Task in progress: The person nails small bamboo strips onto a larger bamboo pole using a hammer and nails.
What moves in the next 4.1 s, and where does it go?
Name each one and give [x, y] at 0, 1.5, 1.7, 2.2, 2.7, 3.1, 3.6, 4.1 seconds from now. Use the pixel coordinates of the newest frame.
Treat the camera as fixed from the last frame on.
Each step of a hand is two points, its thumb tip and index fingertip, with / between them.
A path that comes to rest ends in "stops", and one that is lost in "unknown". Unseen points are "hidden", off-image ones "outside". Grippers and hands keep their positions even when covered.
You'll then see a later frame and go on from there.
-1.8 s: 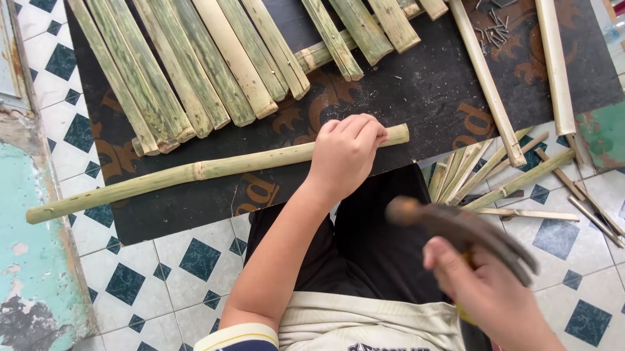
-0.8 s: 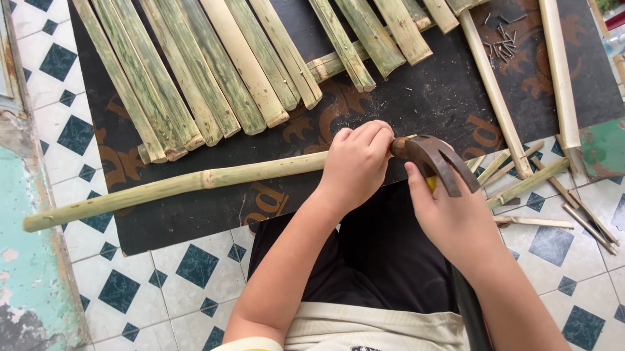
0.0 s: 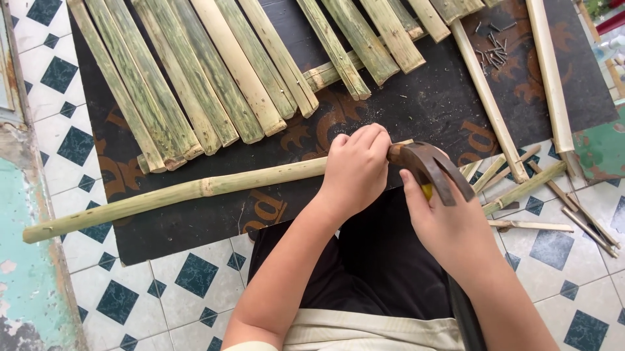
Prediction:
claw hammer with yellow and black handle: [436, 203] [442, 203] [441, 205] [444, 202] [437, 201] [442, 202] [451, 212] [456, 219]
right hand: [408, 179]/[408, 156] [415, 178]/[419, 158] [413, 183]/[417, 163] [417, 178]/[417, 159] [411, 178]/[416, 156] [415, 179]/[418, 162] [419, 183]/[424, 168] [425, 180]/[429, 160]

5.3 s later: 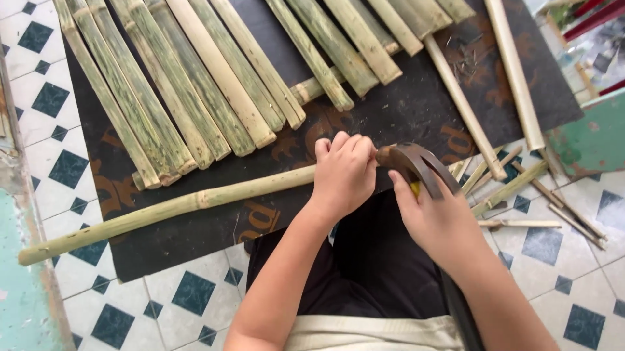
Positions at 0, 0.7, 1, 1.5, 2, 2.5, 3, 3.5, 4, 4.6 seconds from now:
claw hammer with yellow and black handle: [426, 201] [422, 202] [422, 198] [424, 197] [423, 198] [424, 198] [428, 207] [484, 235] [469, 237] [471, 245]
long green bamboo strip: [211, 197] [213, 196] [217, 192] [220, 194] [221, 196] [218, 197] [218, 196] [226, 192] stops
left hand: [371, 161]/[369, 159] [370, 163]/[369, 160] [371, 164]/[371, 160] [370, 157]/[372, 156] [370, 158]/[372, 157] [374, 155]/[371, 155] [370, 155]/[368, 156] [374, 157]/[370, 157] [368, 167]/[375, 152] [343, 150]/[346, 138]
right hand: [384, 176]/[404, 166] [382, 177]/[396, 172] [382, 171]/[391, 172] [398, 183]/[397, 161] [397, 183]/[394, 161] [399, 180]/[395, 158] [398, 179]/[397, 161] [468, 180]/[476, 192] [446, 196]/[453, 207] [479, 208]/[460, 208]

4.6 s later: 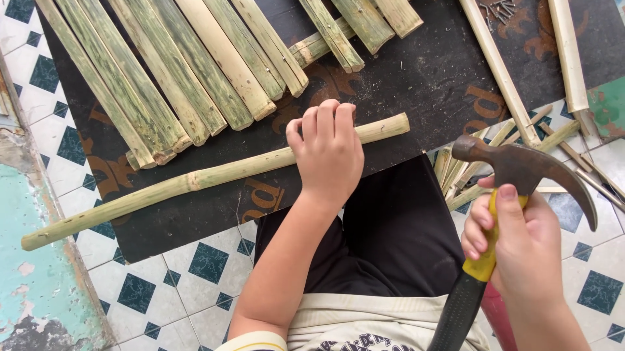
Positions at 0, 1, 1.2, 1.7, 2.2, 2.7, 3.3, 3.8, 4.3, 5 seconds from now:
claw hammer with yellow and black handle: [494, 226] [443, 184] [452, 182] [445, 189] [455, 192] [462, 204] [436, 185] [459, 197] [457, 187] [460, 195]
left hand: [346, 119]/[349, 105] [341, 130]/[337, 111] [340, 132]/[334, 112] [340, 132]/[337, 114] [341, 132]/[337, 113] [340, 133]/[336, 117] [337, 134]/[334, 111] [338, 128]/[332, 104] [340, 130]/[331, 108] [337, 129]/[330, 111]
right hand: [506, 184]/[483, 183] [435, 183]/[419, 185] [444, 181]/[428, 180] [435, 193]/[437, 211] [444, 197]/[451, 217] [452, 214]/[455, 218] [427, 192]/[435, 201] [449, 208]/[447, 201] [448, 196]/[457, 220] [447, 202]/[446, 198]

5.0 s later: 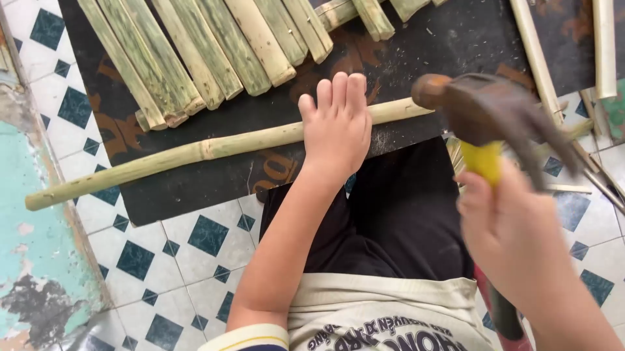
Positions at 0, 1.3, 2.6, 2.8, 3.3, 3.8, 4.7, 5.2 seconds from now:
claw hammer with yellow and black handle: [485, 180] [465, 171] [467, 173] [475, 190] [464, 173] [459, 163] [456, 165] [472, 187]
left hand: [357, 103]/[353, 82] [364, 99]/[354, 85] [369, 100]/[359, 89] [368, 104]/[358, 91] [373, 102]/[366, 70] [381, 103]/[386, 63] [373, 113]/[382, 62] [376, 106]/[378, 61]
right hand: [471, 187]/[469, 183] [451, 175]/[457, 186] [444, 170]/[453, 170] [454, 185]/[467, 195] [445, 171]/[456, 192] [442, 162]/[449, 154] [438, 164]/[446, 160] [457, 180]/[461, 209]

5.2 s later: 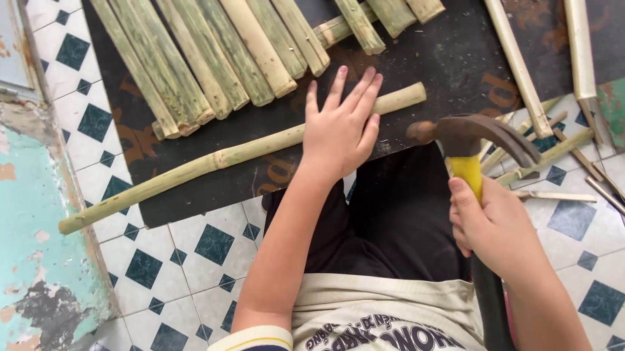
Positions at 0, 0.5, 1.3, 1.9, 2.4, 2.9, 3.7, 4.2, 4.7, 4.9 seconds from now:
claw hammer with yellow and black handle: [470, 190] [412, 218] [396, 241] [433, 301] stops
long green bamboo strip: [240, 153] [247, 151] [255, 150] stops
left hand: [376, 116]/[376, 75] [369, 110]/[382, 86] [397, 177]/[371, 136] [399, 218]/[406, 203] [409, 184]/[381, 158] [414, 183]/[407, 162] [413, 233]/[439, 219] [357, 195]/[338, 174] [487, 196]/[472, 172] [515, 109]/[527, 87]
right hand: [455, 184]/[460, 211] [402, 210]/[406, 232] [382, 239]/[384, 245] [431, 327]/[432, 325] [426, 320]/[434, 316] [425, 319]/[433, 316] [426, 320]/[436, 319] [422, 317]/[433, 315] [430, 319]/[438, 323] [433, 323]/[446, 331]

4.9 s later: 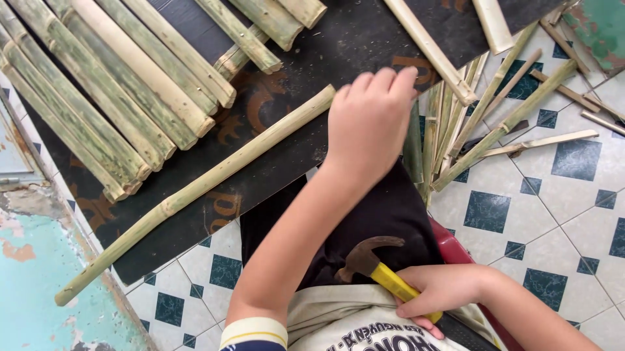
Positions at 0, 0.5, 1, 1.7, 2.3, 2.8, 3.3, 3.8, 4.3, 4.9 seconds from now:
claw hammer with yellow and black handle: [402, 290] [403, 289] [402, 287] [413, 282] [410, 281] [410, 283] [410, 284] [411, 281] [409, 279] [413, 282]
small metal nail: hidden hidden hidden hidden [303, 123] [304, 109] [301, 111] [304, 119] [313, 128] [315, 104]
left hand: [408, 92]/[408, 70] [398, 81]/[403, 70] [381, 140]/[399, 129] [308, 160]/[315, 155] [303, 130]/[313, 120] [306, 118]/[309, 110] [304, 118]/[307, 117] [306, 125]/[312, 120] [314, 135]/[315, 123] [314, 112]/[311, 107]
right hand: [405, 314]/[418, 320] [404, 313]/[418, 317] [399, 310]/[410, 308] [410, 309]/[421, 305] stops

